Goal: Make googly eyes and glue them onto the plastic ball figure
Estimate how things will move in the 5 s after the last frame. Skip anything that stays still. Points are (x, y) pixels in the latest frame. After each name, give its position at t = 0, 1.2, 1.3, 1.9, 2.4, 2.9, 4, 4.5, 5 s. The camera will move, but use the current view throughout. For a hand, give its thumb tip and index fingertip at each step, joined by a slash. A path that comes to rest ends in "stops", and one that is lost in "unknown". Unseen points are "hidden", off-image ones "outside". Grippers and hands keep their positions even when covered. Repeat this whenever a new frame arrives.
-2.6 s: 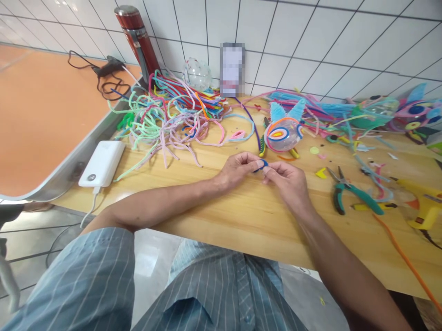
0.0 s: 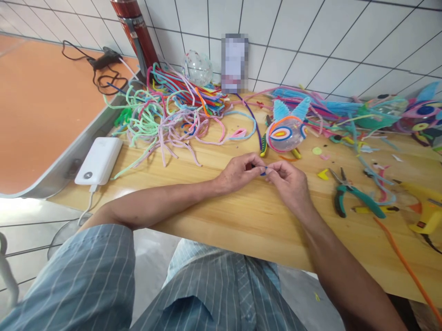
blue felt circle: (264, 171) (265, 172) (263, 170) (262, 167) (270, 178) (264, 167) (267, 168) stops
left hand: (267, 170)/(262, 171) (268, 168)/(261, 172) (267, 165)/(258, 169) (260, 163)/(258, 166) (266, 175)/(265, 178) (266, 161)/(259, 165) (269, 164)/(259, 171) (270, 167)/(261, 173) (270, 168)/(262, 173)
right hand: (266, 171)/(266, 172) (266, 173)/(264, 166) (266, 170)/(265, 164) (279, 157)/(257, 163) (283, 154)/(258, 164) (265, 168)/(264, 163) (266, 169)/(269, 162) (267, 171)/(270, 165) (264, 172)/(269, 165)

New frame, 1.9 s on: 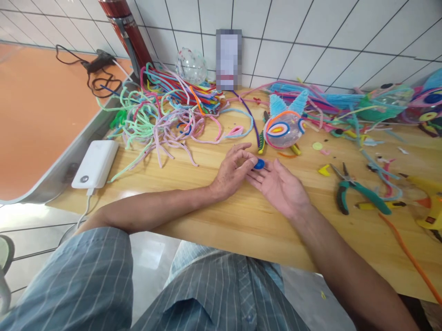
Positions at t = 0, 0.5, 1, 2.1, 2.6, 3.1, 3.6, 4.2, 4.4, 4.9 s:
blue felt circle: (259, 165) (268, 175) (261, 164) (265, 166) (266, 166) (265, 168) (266, 168) (265, 169) (264, 169) (261, 173)
left hand: (257, 160)/(256, 164) (264, 172)/(263, 175) (263, 158)/(256, 163) (266, 161)/(256, 169) (266, 164)/(259, 170) (267, 165)/(260, 170) (266, 165)/(260, 171) (264, 167)/(260, 173) stops
right hand: (276, 153)/(254, 160) (281, 150)/(255, 162) (262, 165)/(262, 160) (264, 166)/(267, 159) (264, 168)/(267, 162) (262, 170)/(267, 162) (261, 169)/(266, 164) (261, 171)/(264, 164) (260, 171)/(263, 165) (262, 167)/(263, 171)

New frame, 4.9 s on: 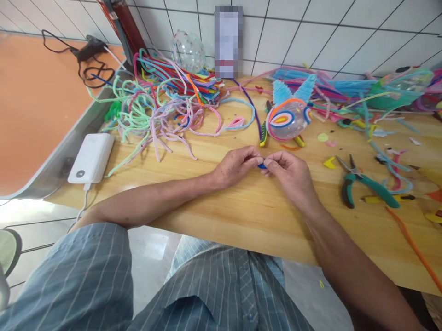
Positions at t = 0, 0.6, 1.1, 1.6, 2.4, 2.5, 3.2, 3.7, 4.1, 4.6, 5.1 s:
left hand: (262, 161)/(259, 165) (269, 165)/(261, 167) (270, 160)/(258, 163) (269, 159)/(260, 165) (264, 161)/(258, 168) (264, 160)/(257, 167) (273, 166)/(260, 168) (269, 169)/(258, 173) (267, 167)/(259, 173) (266, 164)/(258, 170) (265, 158)/(257, 166)
right hand: (263, 160)/(265, 164) (267, 160)/(270, 162) (270, 155)/(273, 152) (266, 161)/(264, 156) (264, 165)/(262, 157) (263, 164)/(262, 157) (266, 158)/(267, 156) (266, 160)/(267, 165) (267, 160)/(269, 166) (268, 159)/(269, 164) (269, 159)/(267, 156)

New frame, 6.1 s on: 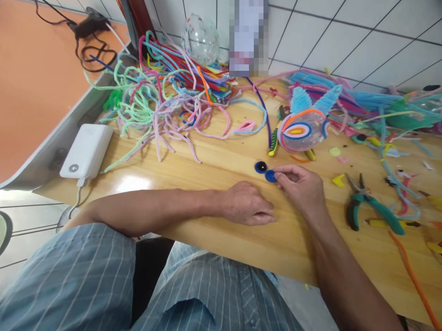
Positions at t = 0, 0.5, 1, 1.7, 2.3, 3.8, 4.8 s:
left hand: (275, 218)/(255, 215) (273, 177)/(269, 177) (278, 172)/(267, 170) (280, 173)/(268, 173) (278, 174)/(268, 175) (273, 180)/(269, 186) (281, 179)/(269, 181)
right hand: (276, 173)/(273, 172) (276, 178)/(272, 177) (273, 175)/(278, 167) (272, 177)/(276, 174) (270, 178)/(274, 175) (273, 186)/(275, 181) (279, 184)/(282, 180)

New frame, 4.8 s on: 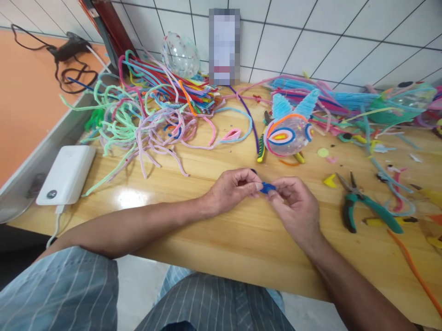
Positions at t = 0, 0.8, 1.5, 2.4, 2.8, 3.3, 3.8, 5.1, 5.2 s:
blue felt circle: (267, 188) (269, 190) (267, 193) (266, 195) (265, 196) (269, 193) stops
left hand: (268, 187)/(258, 188) (269, 190)/(257, 190) (266, 193)/(262, 194) (269, 194)/(261, 192) (271, 194)/(262, 194) (268, 194)/(264, 193) (268, 195)/(264, 194) stops

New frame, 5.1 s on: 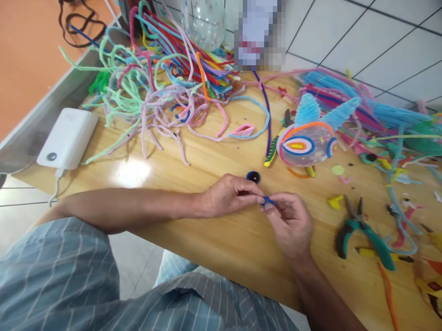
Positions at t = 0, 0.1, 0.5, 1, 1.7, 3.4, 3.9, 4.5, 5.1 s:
blue felt circle: (267, 200) (266, 200) (264, 202) (266, 196) (265, 204) (263, 220) (265, 219) (262, 214) (263, 216)
yellow hot glue gun: (432, 262) (432, 262) (432, 262) (432, 262) (432, 262) (432, 262) outside outside (327, 212)
left hand: (265, 203)/(265, 204) (264, 202)/(265, 205) (264, 203)/(259, 205) (267, 195)/(256, 201) (265, 205)/(261, 206) (261, 221)/(252, 222) (265, 222)/(253, 221) (265, 217)/(253, 214) (262, 215)/(255, 218)
right hand: (266, 202)/(270, 201) (265, 203)/(268, 201) (260, 205)/(267, 199) (264, 201)/(270, 196) (264, 207)/(267, 201) (384, 252)/(385, 251) unknown

